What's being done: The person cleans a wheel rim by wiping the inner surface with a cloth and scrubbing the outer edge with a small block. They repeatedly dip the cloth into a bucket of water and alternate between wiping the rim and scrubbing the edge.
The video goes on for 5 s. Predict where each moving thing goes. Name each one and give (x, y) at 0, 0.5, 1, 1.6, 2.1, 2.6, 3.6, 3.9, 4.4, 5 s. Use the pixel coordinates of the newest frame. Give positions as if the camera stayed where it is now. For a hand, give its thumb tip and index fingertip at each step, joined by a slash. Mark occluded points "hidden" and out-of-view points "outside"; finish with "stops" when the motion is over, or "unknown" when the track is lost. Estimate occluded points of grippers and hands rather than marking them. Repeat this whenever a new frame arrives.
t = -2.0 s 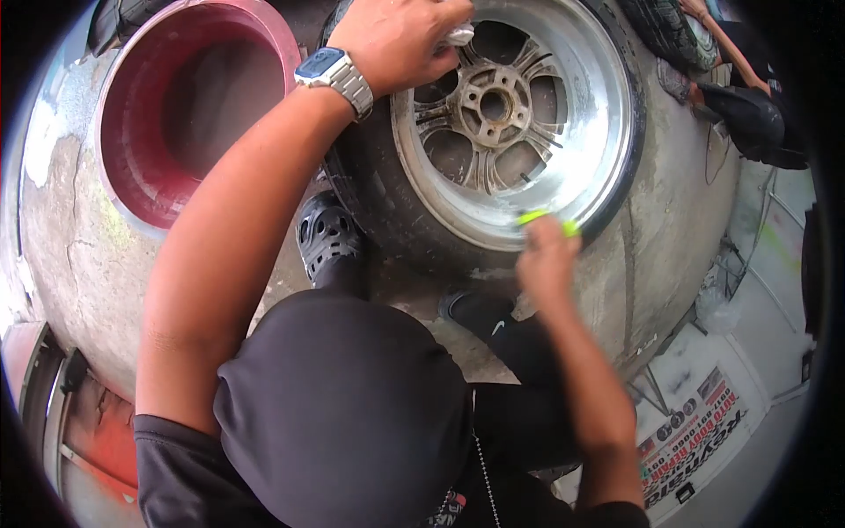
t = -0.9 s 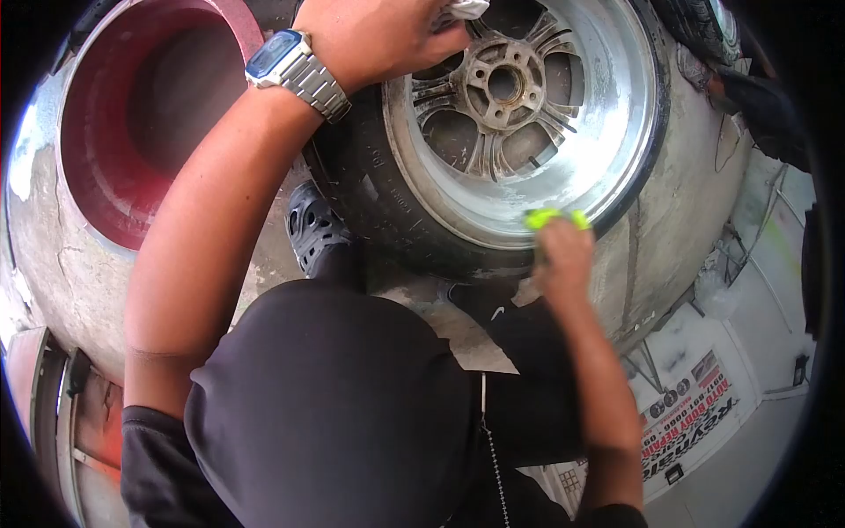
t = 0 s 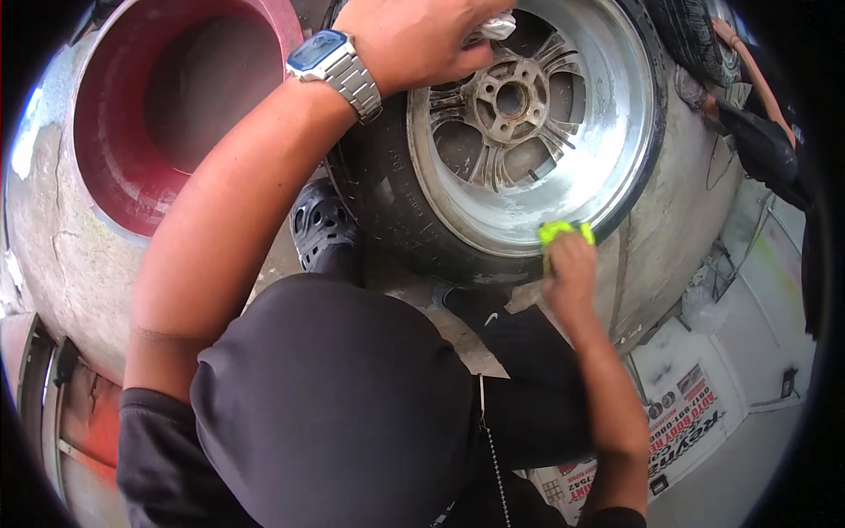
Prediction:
dark sandpaper piece: (545, 251) (539, 248) (542, 248) (560, 241) (553, 244) (542, 246) (578, 226) (559, 230) (527, 244) (533, 243)
right hand: (569, 260)/(559, 235) (556, 261)/(546, 237) (549, 266)/(539, 242) (571, 260)/(562, 237) (571, 257)/(562, 235) (557, 256)/(546, 237) (586, 243)/(578, 221) (573, 243)/(562, 228) (532, 248)/(530, 239) (543, 244)/(535, 238)

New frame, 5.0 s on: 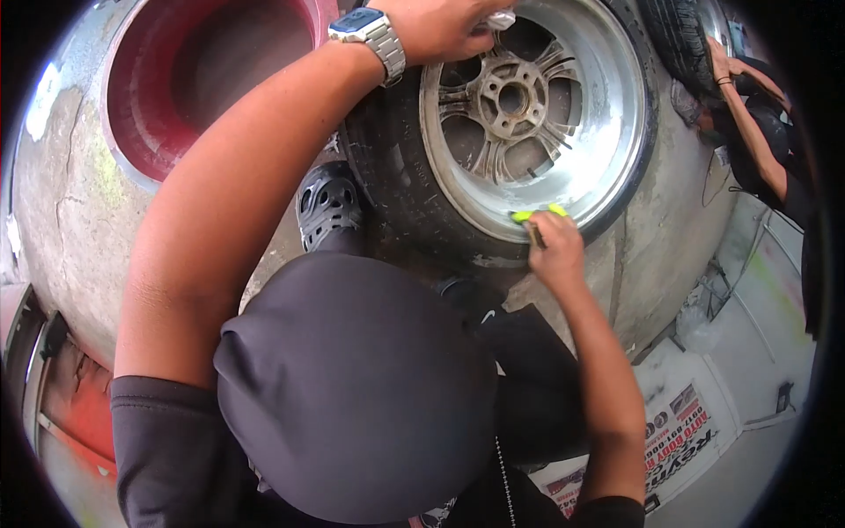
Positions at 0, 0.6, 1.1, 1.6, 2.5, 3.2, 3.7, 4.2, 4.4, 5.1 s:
white cloth: (500, 20) (500, 19) (500, 20) (372, 19) (217, 65) (618, 135) (525, 222) (576, 213) (523, 227) (514, 230)
dark sandpaper piece: (531, 228) (519, 227) (608, 215) (621, 189) (622, 188) (626, 191) stops
left hand: (487, 31)/(495, 6) (486, 32)/(495, 9) (487, 26)/(493, 2) outside (208, 35)/(209, 33) (623, 173)/(622, 147) (514, 237)/(531, 216) (567, 228)/(587, 203) (503, 237)/(521, 220) (492, 230)/(523, 221)
right hand: (541, 231)/(533, 222) (523, 229)/(517, 221) (613, 226)/(612, 210) (614, 185)/(629, 182) (618, 184)/(629, 181) (625, 192)/(628, 187) (632, 196)/(631, 188) (630, 197)/(630, 192) stops

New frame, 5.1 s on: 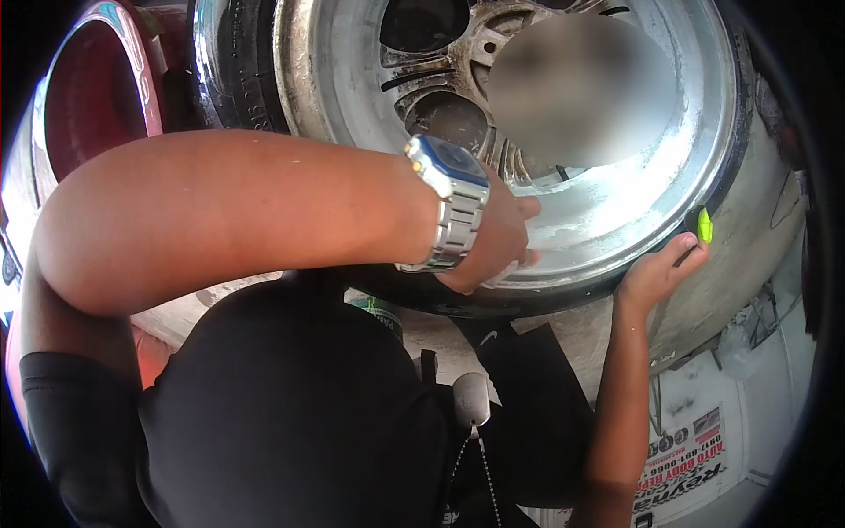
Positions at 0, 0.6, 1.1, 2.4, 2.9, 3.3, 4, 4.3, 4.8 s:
white cloth: (503, 273) (430, 237) (178, 148) (420, 213) (507, 275) (376, 147) (384, 164) (383, 157) (391, 136)
dark sandpaper piece: (692, 235) (692, 235) (692, 232) (691, 230) (691, 227) (574, 290) (427, 261) (419, 259) (459, 271)
left hand: (465, 273)/(523, 257) (378, 221)/(402, 211) (210, 187)/(269, 73) (423, 306)/(490, 188) (479, 279)/(511, 255) (360, 172)/(402, 120) (363, 175)/(419, 129) (365, 172)/(417, 114) (377, 153)/(418, 94)
right hand: (692, 237)/(690, 231) (691, 235)/(690, 233) (689, 233)/(693, 230) (692, 230)/(700, 228) (686, 226)/(701, 221) (563, 292)/(581, 279) (469, 283)/(457, 269) (445, 286)/(437, 266) (471, 276)/(455, 265)

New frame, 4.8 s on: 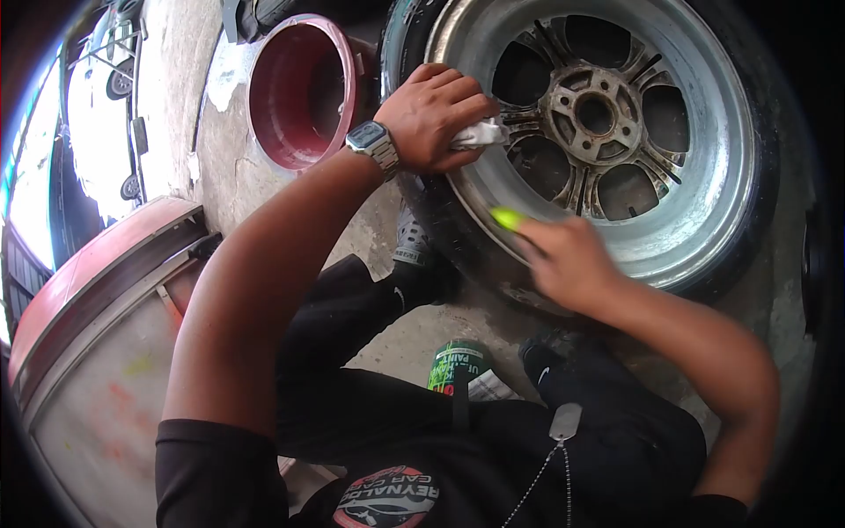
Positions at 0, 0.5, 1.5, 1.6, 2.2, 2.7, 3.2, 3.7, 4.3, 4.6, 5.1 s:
dark sandpaper piece: (518, 238) (588, 274) (569, 277) (516, 239) (623, 286) (568, 274) (529, 239) (580, 274) (583, 285) (609, 291) (622, 291)
right hand: (526, 244)/(515, 232) (604, 290)/(575, 258) (580, 284)/(553, 263) (544, 263)/(520, 242) (644, 290)/(616, 278) (583, 286)/(556, 271) (557, 260)/(528, 246) (607, 281)/(575, 268) (606, 301)/(578, 282) (637, 308)/(605, 289) (646, 304)/(617, 288)

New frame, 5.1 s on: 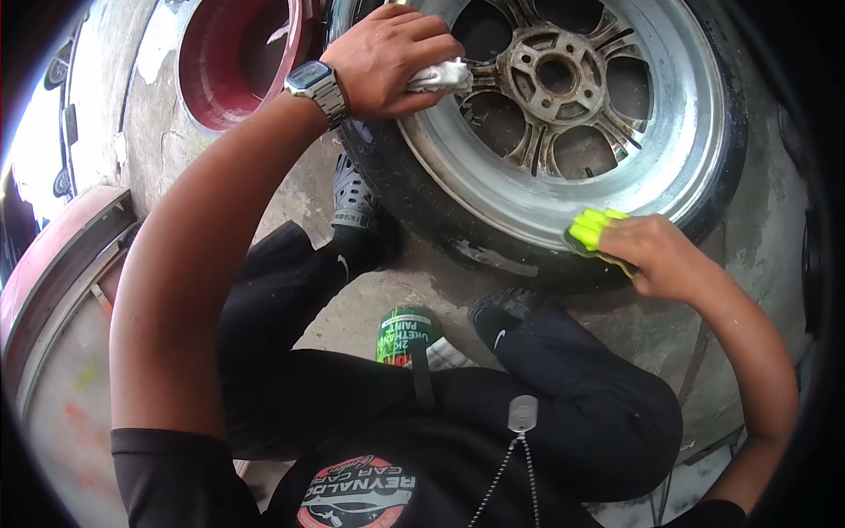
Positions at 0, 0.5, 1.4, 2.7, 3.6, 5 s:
dark sandpaper piece: (589, 249) (551, 241) (528, 234) (546, 234) (510, 227) (506, 208)
right hand: (613, 262)/(585, 246) (577, 254)/(550, 240) (559, 245)/(528, 231) (570, 243)/(530, 226) (539, 235)/(498, 221) (535, 220)/(500, 199)

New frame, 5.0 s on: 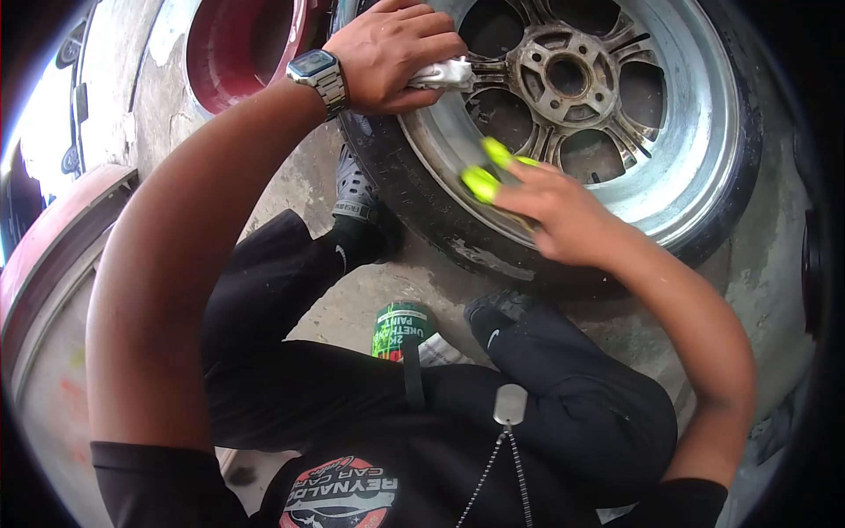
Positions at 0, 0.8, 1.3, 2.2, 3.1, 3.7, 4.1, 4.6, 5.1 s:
white cloth: (444, 75) (445, 74) (445, 73) (445, 75) (648, 220) (452, 174) stops
dark sandpaper piece: (506, 209) (507, 221) (503, 215) (545, 218) (714, 172) (708, 182) (703, 177) (706, 177) (697, 171)
left hand: (428, 90)/(454, 50) (434, 89)/(455, 51) (433, 87)/(453, 49) (433, 91)/(451, 56) (639, 235)/(623, 218) (452, 183)/(470, 156) (450, 180)/(463, 152) (448, 180)/(465, 151) (440, 181)/(471, 147)
right hand: (534, 223)/(500, 200) (529, 235)/(502, 210) (534, 233)/(510, 211) (574, 255)/(545, 236) (721, 197)/(723, 179) (717, 207)/(728, 194) (714, 203)/(724, 185) (715, 198)/(723, 187) (709, 191)/(715, 174)

